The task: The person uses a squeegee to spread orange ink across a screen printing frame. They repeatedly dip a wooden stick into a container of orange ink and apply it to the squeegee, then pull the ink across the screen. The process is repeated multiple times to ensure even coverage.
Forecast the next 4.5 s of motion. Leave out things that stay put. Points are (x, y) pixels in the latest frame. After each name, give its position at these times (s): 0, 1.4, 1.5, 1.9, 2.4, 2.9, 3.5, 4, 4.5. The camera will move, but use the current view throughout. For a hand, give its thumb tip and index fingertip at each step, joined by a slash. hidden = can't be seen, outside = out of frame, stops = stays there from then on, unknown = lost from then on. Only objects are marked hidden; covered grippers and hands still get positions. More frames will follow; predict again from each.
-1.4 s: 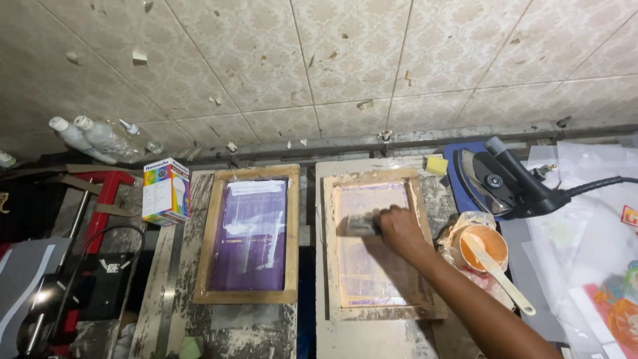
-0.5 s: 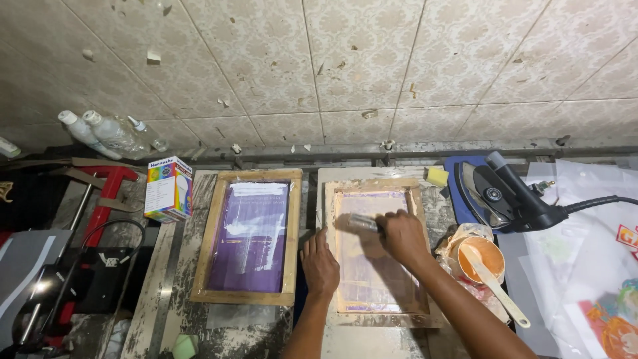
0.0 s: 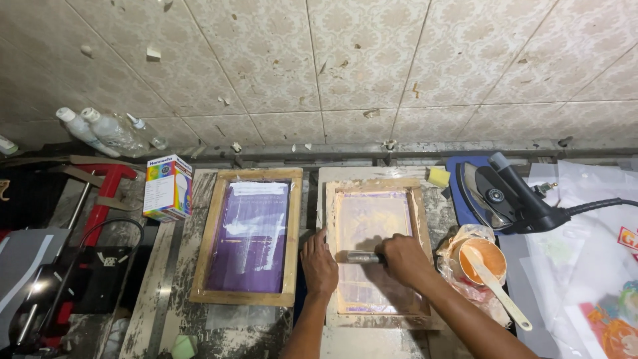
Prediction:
ink-stained squeegee: (366, 257) (361, 221) (361, 233) (374, 251) (390, 250) (399, 241) (396, 231) (387, 242) (366, 219)
left hand: (324, 247)/(326, 229) (325, 249)/(326, 229) (325, 249)/(326, 229) (319, 248)/(317, 233) (335, 276)/(324, 280) (338, 273)/(328, 272) (337, 269)/(327, 266) (336, 276)/(326, 276) (329, 250)/(328, 240)
right hand: (389, 255)/(387, 260) (380, 223)/(375, 222) (372, 235)/(374, 234) (393, 259)/(388, 256) (407, 270)/(402, 263) (415, 260)/(408, 248) (404, 254)/(410, 245) (399, 260)/(402, 240) (383, 224)/(377, 219)

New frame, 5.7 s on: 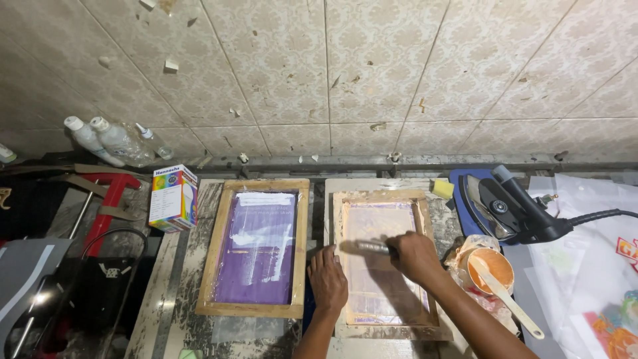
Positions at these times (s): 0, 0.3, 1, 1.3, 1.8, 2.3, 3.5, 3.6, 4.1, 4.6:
ink-stained squeegee: (375, 247) (369, 247) (373, 268) (373, 227) (375, 218) (376, 275) (369, 257) (371, 274) (372, 243) (372, 222)
right hand: (396, 246)/(391, 246) (381, 253)/(380, 245) (395, 265)/(395, 268) (387, 232)/(385, 234) (397, 221)/(390, 225) (401, 274)/(397, 278) (385, 260)/(386, 260) (392, 272)/(391, 273) (385, 250)/(383, 249) (393, 222)/(390, 226)

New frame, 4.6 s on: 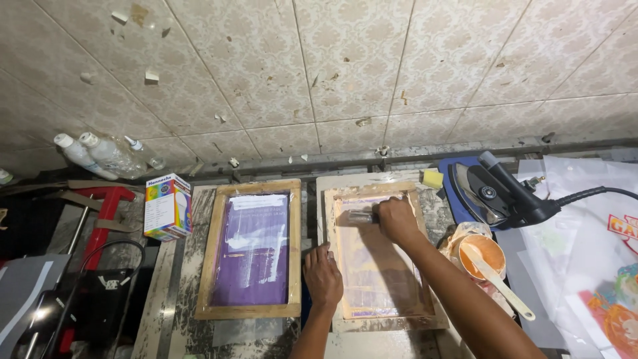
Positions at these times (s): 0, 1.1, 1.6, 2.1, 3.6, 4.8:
ink-stained squeegee: (363, 216) (364, 256) (363, 239) (362, 226) (361, 247) (362, 228)
right hand: (384, 215)/(381, 219) (385, 251)/(383, 254) (383, 242)/(383, 242) (378, 230)/(376, 230) (374, 238)/(372, 254) (374, 222)/(376, 236)

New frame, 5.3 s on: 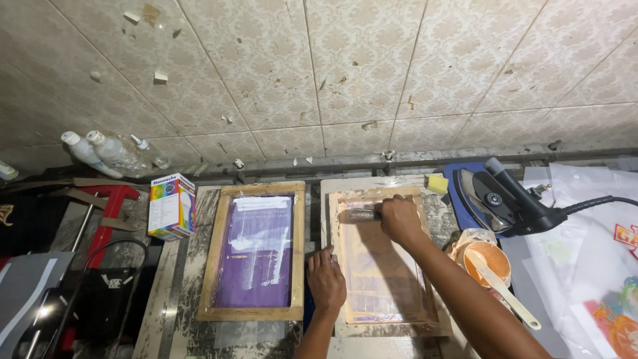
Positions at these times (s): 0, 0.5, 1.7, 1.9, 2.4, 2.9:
ink-stained squeegee: (366, 213) (369, 268) (372, 238) (377, 266) (366, 230) (367, 215)
right hand: (383, 213)/(383, 219) (386, 266)/(389, 266) (390, 237)/(391, 239) (397, 269)/(396, 267) (380, 234)/(378, 233) (385, 217)/(384, 222)

